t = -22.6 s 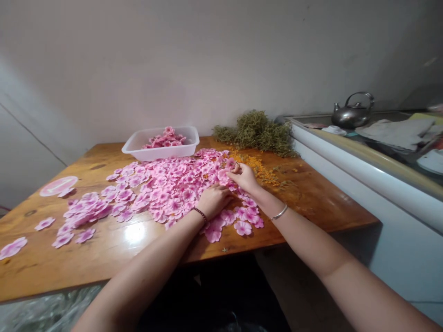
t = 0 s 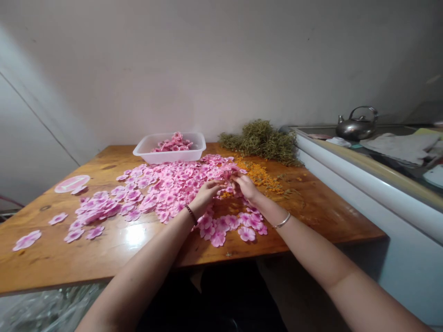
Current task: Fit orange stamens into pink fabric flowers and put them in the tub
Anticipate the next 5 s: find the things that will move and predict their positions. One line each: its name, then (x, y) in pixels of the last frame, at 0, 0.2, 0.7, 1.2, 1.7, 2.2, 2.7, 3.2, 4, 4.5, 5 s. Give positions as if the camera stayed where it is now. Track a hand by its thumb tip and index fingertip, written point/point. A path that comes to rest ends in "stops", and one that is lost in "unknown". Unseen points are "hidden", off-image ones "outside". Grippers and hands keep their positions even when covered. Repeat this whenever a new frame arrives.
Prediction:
sprig of pink fabric flowers: (228, 176) (228, 176) (224, 177) (222, 175) (225, 174) (226, 172) (225, 173) (222, 174) (226, 179) (220, 177) (237, 171)
left hand: (225, 186)/(225, 184) (228, 183)/(225, 184) (226, 179)/(224, 181) (223, 177)/(221, 179) (225, 178)/(222, 180) (228, 180)/(224, 182) (228, 182)/(226, 182) (225, 181)/(222, 186) (227, 185)/(226, 180) (227, 182)/(223, 185) (212, 191)/(212, 190)
right hand: (228, 174)/(231, 180) (227, 176)/(229, 180) (225, 177)/(228, 181) (228, 179)/(231, 179) (228, 178)/(231, 178) (226, 179)/(227, 177) (223, 182)/(225, 182) (222, 183)/(226, 182) (223, 181)/(228, 184) (219, 190)/(220, 190) (237, 166)/(239, 174)

